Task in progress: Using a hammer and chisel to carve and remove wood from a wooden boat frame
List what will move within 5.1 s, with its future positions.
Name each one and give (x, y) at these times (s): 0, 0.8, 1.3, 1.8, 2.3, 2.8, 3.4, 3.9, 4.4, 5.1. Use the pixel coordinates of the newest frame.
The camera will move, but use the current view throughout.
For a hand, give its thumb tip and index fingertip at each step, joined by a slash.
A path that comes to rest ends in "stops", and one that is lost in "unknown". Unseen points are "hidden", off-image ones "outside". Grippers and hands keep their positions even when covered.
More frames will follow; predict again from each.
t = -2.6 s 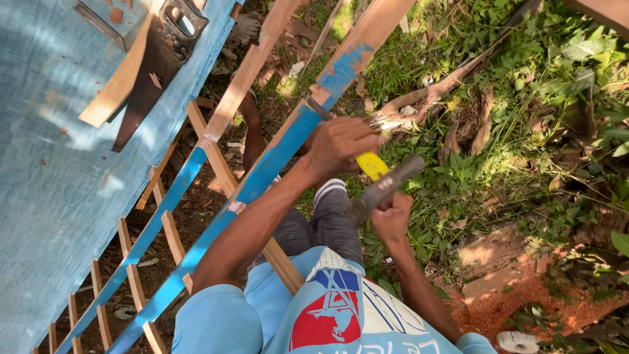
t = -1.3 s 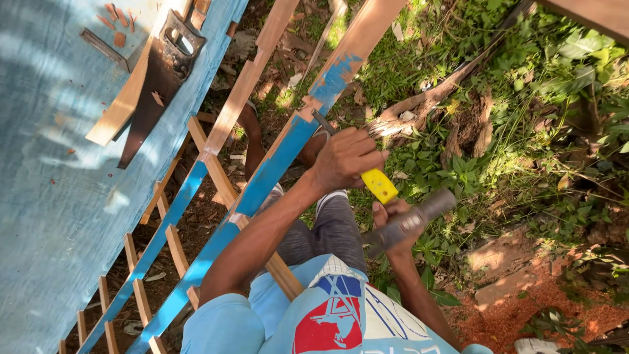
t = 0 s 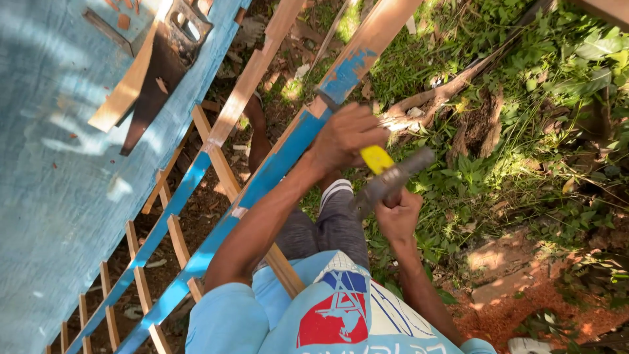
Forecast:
yellow-handled chisel: (356, 136) (352, 135) (346, 133) (347, 136) (337, 138) (335, 133) (278, 104) (250, 65) (258, 87) (467, 121)
claw hammer with red wooden handle: (392, 193) (391, 192) (383, 193) (386, 194) (389, 190) (384, 182) (417, 211) (425, 213) (433, 214) (412, 171)
left hand: (392, 141)/(380, 144) (388, 138)/(375, 143) (373, 130)/(358, 142) (380, 134)/(365, 145) (372, 135)/(357, 149) (365, 126)/(350, 141) (295, 112)/(289, 103) (272, 65)/(249, 52) (276, 86)/(264, 84) (475, 119)/(481, 116)
right hand: (381, 188)/(386, 211) (379, 191)/(382, 214) (374, 190)/(376, 199) (374, 196)/(382, 215) (381, 195)/(388, 216) (375, 189)/(381, 208) (411, 225)/(418, 217) (397, 259)/(398, 258) (421, 215)/(421, 217) (421, 142)/(418, 149)

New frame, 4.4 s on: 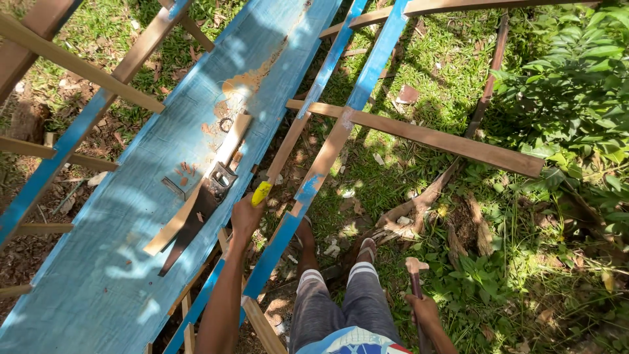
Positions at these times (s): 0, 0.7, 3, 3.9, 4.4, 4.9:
yellow-handled chisel: (258, 199) (398, 203) hidden (282, 203) (287, 201) (294, 194)
claw hammer with red wooden handle: (417, 293) (394, 259) (360, 203) (324, 200) (313, 212) (314, 206)
left hand: (268, 196)/(262, 197) (404, 201)/(405, 198) unknown
right hand: (406, 295)/(408, 298) (394, 233)/(394, 239) (364, 196)/(356, 195) (316, 203)/(318, 205) (302, 216)/(309, 217) (303, 211)/(308, 211)

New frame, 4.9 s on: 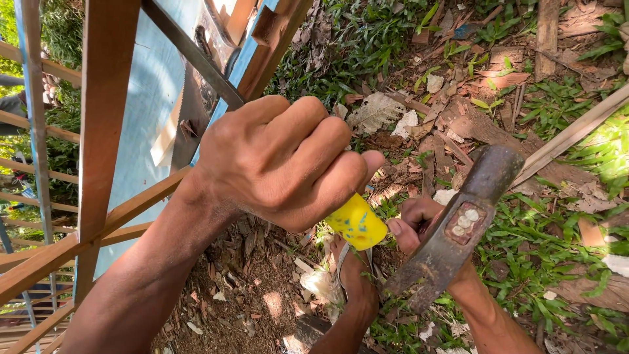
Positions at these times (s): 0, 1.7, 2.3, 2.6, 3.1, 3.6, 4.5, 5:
yellow-handled chisel: (263, 126) (331, 77) (333, 138) (307, 99) (316, 95) (321, 98) (316, 93) (330, 39)
claw hammer with red wooden handle: (442, 231) (538, 279) (483, 270) (475, 259) (485, 250) (491, 249) (531, 296) (561, 328)
left hand: (388, 155)/(318, 175) (376, 78)/(373, 60) (437, 167)/(404, 162) (416, 107)/(376, 117) (411, 84)/(381, 108) (418, 81)/(387, 103) (418, 56)/(383, 83) (370, 73)/(334, 27)
right hand: (393, 223)/(415, 233) (433, 228)/(437, 248) (395, 238)/(386, 263) (396, 237)/(404, 255) (404, 230)/(412, 250) (413, 230)/(417, 248) (441, 243)/(443, 265) (465, 254)/(463, 273)

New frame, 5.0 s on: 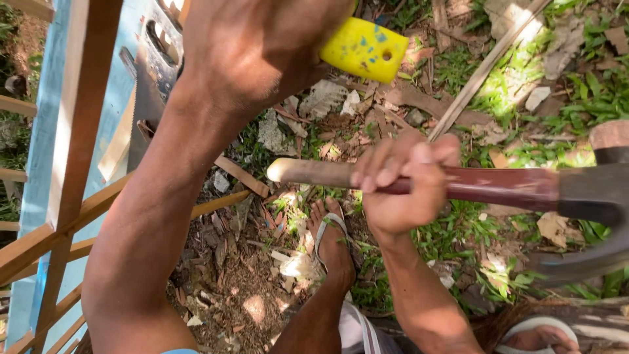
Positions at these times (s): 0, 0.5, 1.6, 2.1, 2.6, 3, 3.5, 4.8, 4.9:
yellow-handled chisel: (285, 25) (287, 114) (287, 26) (279, 46) (209, 27) (279, 65) (278, 38) (254, 108) (284, 111)
claw hammer with red wooden handle: (477, 186) (401, 158) (431, 137) (386, 128) (372, 168) (424, 160) (440, 147) (351, 184) (376, 181)
left hand: (319, 51)/(287, 14) (375, 157)/(334, 128) (327, 4)/(329, 4) (334, 18)/(328, 24) (225, 3)/(251, 3) (354, 48)/(335, 60) (333, 14)/(336, 12) (302, 91)/(297, 95) (338, 131)/(327, 113)
right hand: (411, 157)/(412, 175) (367, 165)/(344, 182) (373, 149)/(380, 154) (346, 139)/(358, 151) (331, 154)/(341, 167) (365, 162)/(372, 173) (377, 154)/(385, 168) (365, 145)/(344, 152) (399, 160)/(351, 149)

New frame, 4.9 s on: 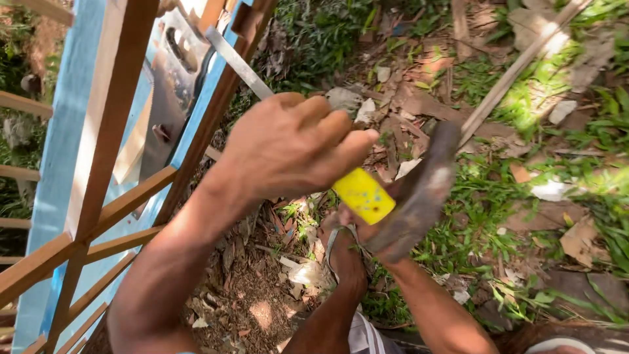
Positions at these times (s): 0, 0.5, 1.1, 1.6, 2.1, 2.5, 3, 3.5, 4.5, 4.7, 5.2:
yellow-handled chisel: (300, 128) (273, 102) (249, 131) (279, 131) (359, 72) (325, 56) (313, 49) (320, 43) (249, 63) (252, 74) (231, 85)
claw hammer with red wooden handle: (393, 197) (435, 188) (367, 234) (347, 215) (428, 210) (450, 203) (458, 202) (516, 217) (566, 206) (591, 221) (555, 202)
left hand: (356, 148)/(345, 130) (361, 92)/(331, 100) (324, 97)/(273, 130) (345, 143)/(321, 135) (422, 59)/(425, 64) (421, 49)/(375, 53) (412, 35)/(363, 44) outside/(364, 26) (176, 33)/(183, 4) (184, 47)/(181, 16) (189, 59)/(173, 44)
right hand: (418, 175)/(367, 163) (383, 186)/(391, 200) (341, 194)/(346, 210) (339, 208)/(342, 204) (381, 192)/(389, 211) (394, 185)/(396, 213) (397, 183)/(399, 210) (471, 189)/(467, 200) (515, 179)/(517, 213) (563, 189)/(551, 223) (515, 178)/(518, 212)

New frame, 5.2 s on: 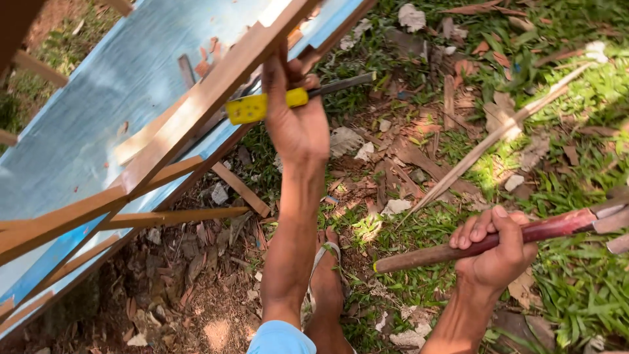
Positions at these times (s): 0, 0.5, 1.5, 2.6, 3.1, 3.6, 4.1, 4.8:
yellow-handled chisel: (300, 96) (308, 91) (357, 126) (317, 116) (319, 112) (319, 105) (327, 119) (327, 122)
claw hammer with red wooden handle: (521, 234) (501, 253) (481, 200) (393, 211) (370, 225) (336, 242) (371, 222) (378, 237)
left hand: (278, 69)/(266, 55) (279, 64)/(285, 50) (369, 144)/(380, 110) (364, 138)/(332, 150) (360, 129)/(338, 141) (356, 107)/(333, 115) (369, 143)/(347, 147) (372, 146)/(350, 149)
right hand: (494, 214)/(495, 239) (507, 226)/(502, 248) (465, 191)/(462, 205) (361, 213)/(366, 220) (328, 210)/(336, 220) (303, 210)/(301, 221) (337, 210)/(343, 230) (343, 217)/(330, 232)

